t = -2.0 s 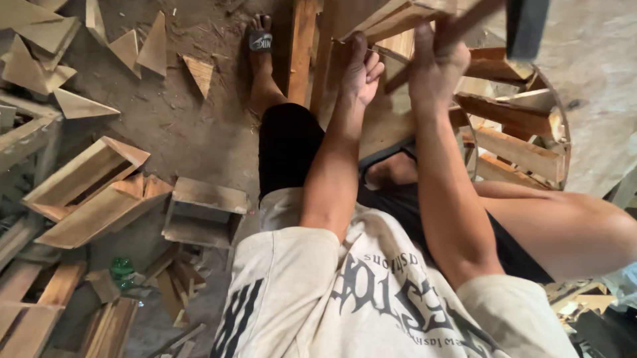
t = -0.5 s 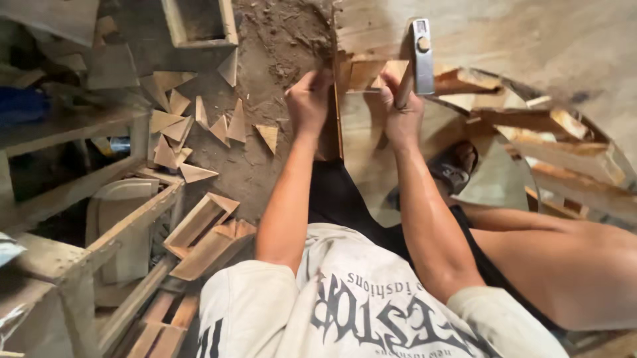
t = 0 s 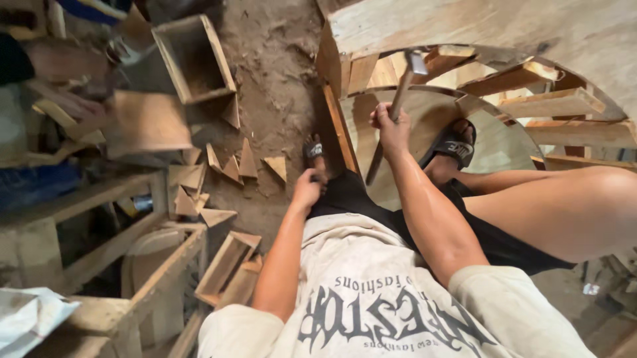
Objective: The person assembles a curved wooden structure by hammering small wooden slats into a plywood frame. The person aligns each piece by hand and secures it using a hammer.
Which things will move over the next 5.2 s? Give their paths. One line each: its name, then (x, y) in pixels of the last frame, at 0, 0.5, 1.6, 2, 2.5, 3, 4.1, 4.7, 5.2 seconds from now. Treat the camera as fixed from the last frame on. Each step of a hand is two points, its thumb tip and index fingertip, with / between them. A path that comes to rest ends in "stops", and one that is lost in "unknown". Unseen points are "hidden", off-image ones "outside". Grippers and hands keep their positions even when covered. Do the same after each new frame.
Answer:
hammer with wooden handle: (400, 97) (371, 106) (399, 98) (402, 94) (392, 79) (389, 67) (391, 63) (398, 68) (405, 83)
left hand: (321, 182)/(323, 174) (264, 150)/(261, 138) (345, 49)/(345, 47) (371, 41)/(374, 35) (359, 42)/(368, 33) (353, 41)/(364, 30) (353, 38)/(360, 30) (339, 51)/(343, 46) (322, 88)/(347, 88)
right hand: (383, 103)/(379, 104) (359, 109)/(361, 112) (398, 115)/(390, 133) (400, 114)/(393, 134) (391, 118)/(399, 93) (394, 109)/(397, 85) (391, 111)/(395, 86) (398, 115)/(400, 92) (409, 125)/(406, 103)

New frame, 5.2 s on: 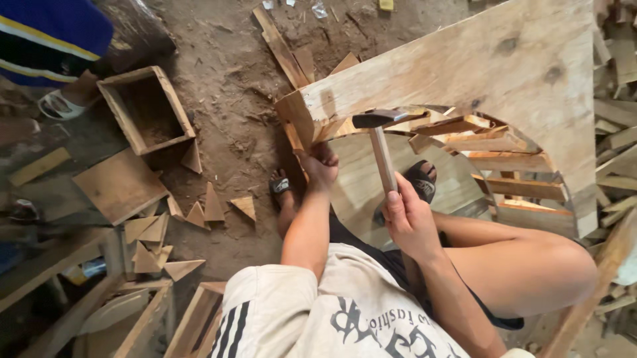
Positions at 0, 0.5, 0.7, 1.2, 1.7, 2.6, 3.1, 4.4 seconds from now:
hammer with wooden handle: (382, 157) (395, 147) (379, 142) (386, 143) (377, 135) (380, 158) (377, 140) (474, 213)
left hand: (294, 143)/(318, 143) (299, 133)/(312, 130) (302, 130)/(311, 119) (301, 127)/(309, 116) (300, 126)/(308, 116) (299, 126)/(309, 120) (298, 127)/(305, 117) (301, 140)/(307, 129)
right hand: (390, 194)/(384, 172) (391, 184)/(390, 158) (387, 176)/(385, 156) (397, 180)/(397, 158) (379, 172)/(371, 161) (376, 176)/(375, 156) (382, 172)/(380, 160) (384, 174)/(387, 179)

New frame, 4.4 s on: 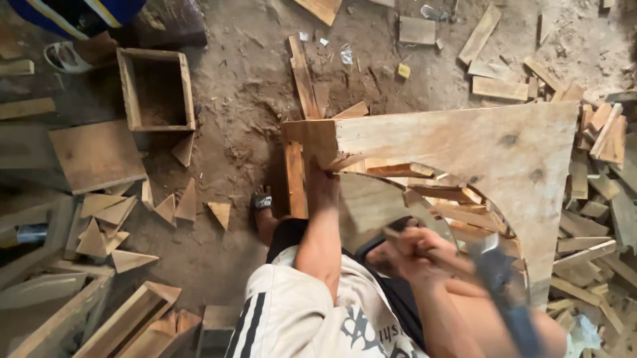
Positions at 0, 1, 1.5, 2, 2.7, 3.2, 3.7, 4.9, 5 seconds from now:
hammer with wooden handle: (466, 268) (447, 236) (372, 179) (377, 172) (383, 151) (379, 146) (471, 198) (368, 203) (369, 204)
handful of small nails: hidden hidden hidden hidden hidden hidden (262, 178) (322, 195) (325, 201)
left hand: (308, 158)/(317, 150) (307, 150)/(317, 137) (307, 149)/(318, 141) (310, 154)/(323, 154) (354, 138)/(332, 143) (345, 138)/(333, 135) (265, 183)/(268, 174) (320, 181)/(322, 180) (324, 184)/(325, 185)
right hand: (391, 212)/(391, 217) (411, 229)/(403, 226) (371, 201)/(377, 204) (375, 200)/(376, 202) (355, 154)/(353, 152) (353, 152)/(352, 156) (424, 188)/(415, 203) (332, 214)/(336, 199) (329, 213)/(331, 199)

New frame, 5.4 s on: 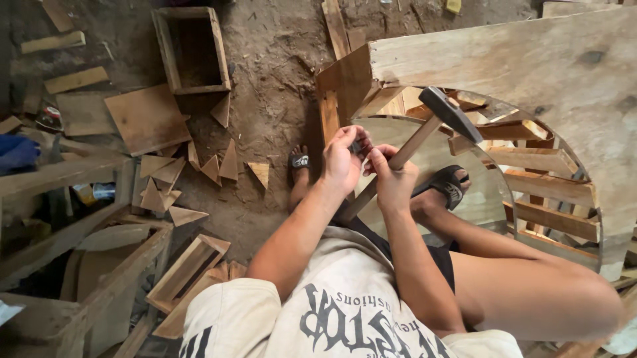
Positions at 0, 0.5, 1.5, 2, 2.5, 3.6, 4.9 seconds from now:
hammer with wooden handle: (418, 139) (421, 127) (423, 114) (431, 109) (410, 101) (417, 108) (406, 121)
left hand: (351, 129)/(356, 130) (375, 154)/(378, 151) (381, 59)/(382, 52) (378, 66)/(384, 60) (375, 67)/(383, 63) (301, 160)/(302, 157) (287, 169)/(289, 170)
right hand: (374, 151)/(373, 150) (389, 148)/(385, 150) (415, 163)/(408, 166) (423, 159)/(422, 148) (411, 143)/(415, 140) (418, 149)/(420, 153) (392, 149)/(398, 154)

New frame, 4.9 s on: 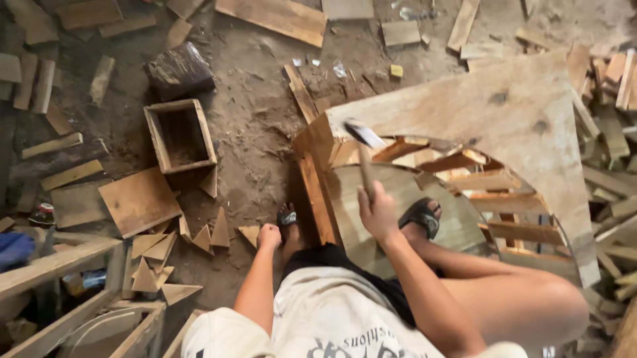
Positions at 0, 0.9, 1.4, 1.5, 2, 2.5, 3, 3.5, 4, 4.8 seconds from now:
hammer with wooden handle: (365, 164) (353, 194) (370, 194) (377, 189) (380, 196) (312, 200) (302, 194) (284, 202) (323, 152) (301, 161)
handful of small nails: hidden hidden hidden hidden (289, 223) (310, 224) hidden hidden hidden hidden
left hand: (276, 224)/(278, 224) (346, 144)/(329, 147) (310, 221)/(315, 228) (313, 241)/(318, 242) (293, 210)/(297, 208) (314, 229)/(322, 210) (308, 232)/(310, 229) (284, 214)/(286, 212) (312, 158)/(312, 158) (312, 162)/(306, 159)
right hand: (359, 187)/(366, 191) (351, 219)/(353, 220) (367, 216)/(365, 220) (371, 214)/(370, 218) (360, 206)/(359, 212) (321, 227)/(318, 227) (311, 224)/(312, 225) (298, 230)/(292, 222) (336, 173)/(341, 175) (311, 175)/(305, 157)

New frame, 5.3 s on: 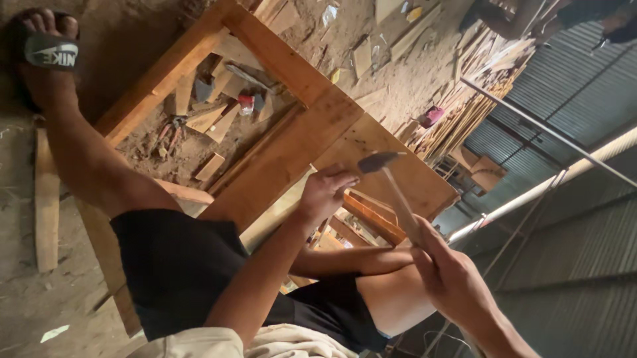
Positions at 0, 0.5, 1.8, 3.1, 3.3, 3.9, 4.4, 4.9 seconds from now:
hammer with wooden handle: (400, 202) (390, 209) (391, 212) (513, 263) (443, 287) (413, 251) (410, 251) (425, 259)
left hand: (345, 184)/(356, 178) (341, 186)/(352, 179) (344, 177)/(336, 192) (334, 174)/(336, 194) (335, 183)/(330, 196) (352, 186)/(346, 173) stops
right hand: (414, 255)/(413, 219) (404, 258)/(407, 225) (403, 266)/(402, 236) (493, 296)/(480, 287) (457, 302)/(466, 290) (424, 276)/(433, 265) (423, 275)/(430, 265) (432, 279)/(442, 267)

